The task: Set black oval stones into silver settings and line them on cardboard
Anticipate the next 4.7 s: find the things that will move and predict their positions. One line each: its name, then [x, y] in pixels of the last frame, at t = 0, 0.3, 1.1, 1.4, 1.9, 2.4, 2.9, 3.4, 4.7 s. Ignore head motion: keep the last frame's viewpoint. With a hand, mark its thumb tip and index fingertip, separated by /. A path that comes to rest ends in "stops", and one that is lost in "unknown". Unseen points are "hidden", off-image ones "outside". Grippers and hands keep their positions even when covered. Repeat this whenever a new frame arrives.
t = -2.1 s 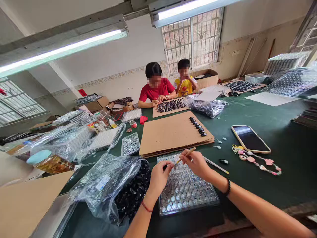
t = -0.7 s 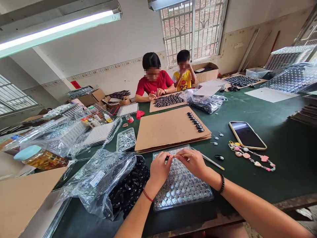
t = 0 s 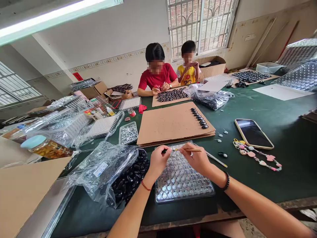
wooden pick-up stick: [189, 150] [194, 146] [201, 142] [197, 152] [191, 158] [188, 164] [183, 148] [196, 118] [189, 145]
black oval piece: [164, 152] [161, 150] [168, 156] [171, 159] [171, 158] [171, 158] [174, 159] [194, 126] [194, 129]
left hand: [170, 148]/[171, 151] [169, 146]/[170, 146] [137, 136]/[139, 132] [179, 161]/[178, 159] [178, 161]/[177, 156] [178, 160]/[177, 156] [180, 162]/[181, 158] [155, 173]/[156, 169] [125, 164]/[130, 160]
right hand: [181, 149]/[182, 152] [185, 145]/[185, 149] [191, 141]/[192, 147] [188, 150]/[185, 154] [182, 158]/[181, 161] [180, 163]/[180, 166] [178, 155]/[178, 154] [195, 125]/[194, 126] [181, 147]/[184, 150]

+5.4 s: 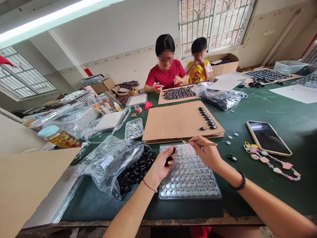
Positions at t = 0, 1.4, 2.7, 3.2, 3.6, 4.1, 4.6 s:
wooden pick-up stick: [201, 143] [197, 162] [198, 152] [204, 150] [205, 149] [200, 154] [197, 158]
black oval piece: [172, 153] [172, 156] [166, 150] [173, 151] [175, 154] [178, 155] [177, 156]
left hand: [174, 150]/[175, 147] [180, 155]/[182, 158] [170, 145]/[171, 142] [178, 152]/[181, 146] [182, 154]/[181, 153] [187, 160]/[185, 154] [187, 160]/[187, 156]
right hand: [191, 143]/[190, 144] [187, 161]/[185, 162] [189, 152]/[188, 153] [193, 150]/[191, 150] [195, 149]/[191, 152] [192, 155]/[188, 156] [189, 158]/[187, 159]

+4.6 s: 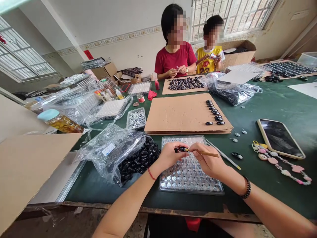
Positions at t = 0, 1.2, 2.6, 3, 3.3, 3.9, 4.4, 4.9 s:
wooden pick-up stick: [203, 153] [190, 134] [221, 118] [196, 136] [194, 136] [203, 141] [209, 138] [211, 134]
black oval piece: [181, 149] [182, 143] [207, 118] stops
black oval piece: hidden hidden hidden hidden [173, 140] [176, 147] [174, 144] [173, 145]
left hand: [192, 154]/[191, 150] [192, 149]/[187, 139] [181, 142]/[181, 138] [171, 133]/[171, 134] [175, 136]/[175, 138] [185, 146]/[185, 145] [184, 143]/[183, 141] [144, 117]/[141, 114]
right hand: [194, 152]/[191, 153] [189, 143]/[186, 139] [217, 116]/[208, 124] [190, 137]/[188, 141] [189, 138]/[187, 144] [194, 141]/[191, 144] [201, 137]/[194, 140] [209, 133]/[202, 136]

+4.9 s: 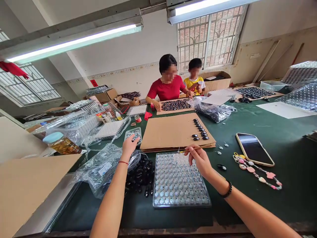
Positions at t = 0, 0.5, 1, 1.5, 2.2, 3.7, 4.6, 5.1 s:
wooden pick-up stick: [193, 149] [186, 161] [185, 162] [194, 155] [192, 162] [193, 157] [199, 146] [192, 150]
black oval piece: [166, 161] [166, 162] [166, 163] [165, 160] [169, 166] [178, 139] [194, 133] [194, 133]
left hand: [141, 137]/[138, 135] [175, 162]/[179, 156] [171, 158]/[173, 162] [170, 157]/[172, 158] [177, 165]/[177, 166] [179, 137]/[180, 137] [188, 122]/[187, 123] [159, 151]/[159, 147]
right hand: [191, 148]/[187, 151] [181, 161]/[178, 160] [179, 162]/[177, 163] [185, 156]/[184, 157] [183, 163]/[181, 165] [189, 156]/[186, 161] [201, 142]/[196, 146] [188, 150]/[188, 156]

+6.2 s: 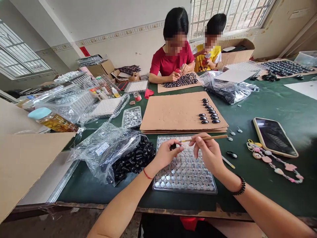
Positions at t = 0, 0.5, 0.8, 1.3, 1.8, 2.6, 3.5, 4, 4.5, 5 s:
wooden pick-up stick: [206, 138] [210, 141] [203, 142] [203, 141] [203, 142] [199, 138] [192, 136] [189, 135] [206, 126] [224, 119]
black oval piece: [174, 146] [163, 140] [165, 142] [165, 141] [165, 141] [165, 142] [166, 144] [166, 142] [170, 145] [169, 144]
left hand: [184, 146]/[184, 146] [170, 141]/[170, 138] [170, 143]/[170, 140] [169, 141]/[170, 140] [170, 139]/[171, 138] [171, 140]/[173, 138] [171, 141]/[174, 139] [175, 140]/[177, 141] [181, 144]/[182, 144] [180, 143]/[181, 145]
right hand: [199, 137]/[194, 139] [204, 140]/[201, 141] [202, 143]/[200, 144] [201, 142]/[200, 144] [201, 143]/[200, 144] [197, 141]/[195, 141] [188, 137]/[187, 138] [186, 136]/[186, 137] [202, 127]/[200, 126] [219, 117]/[215, 116]

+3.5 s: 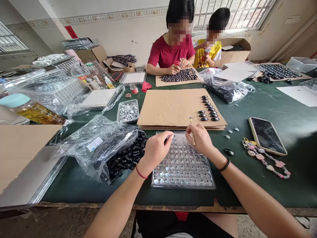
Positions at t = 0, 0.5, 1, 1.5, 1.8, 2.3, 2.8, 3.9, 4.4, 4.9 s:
wooden pick-up stick: [193, 132] [188, 131] [207, 123] [224, 116] [221, 118] [220, 118] [221, 120] [221, 114] [224, 114] [225, 109]
left hand: [172, 137]/[174, 135] [177, 137]/[178, 137] [182, 141]/[183, 141] [182, 140]/[182, 141] [180, 140]/[180, 141] [179, 139]/[179, 140] [178, 138]/[178, 139] [178, 139]/[178, 141] [178, 141]/[179, 142] [176, 139]/[177, 140]
right hand: [188, 134]/[187, 134] [186, 132]/[186, 133] [203, 124]/[201, 123] [219, 115]/[215, 113] [218, 115]/[215, 111] [215, 117]/[214, 113] [218, 116]/[215, 114] [217, 111]/[215, 112] [219, 112]/[217, 112] [217, 109]/[217, 109]

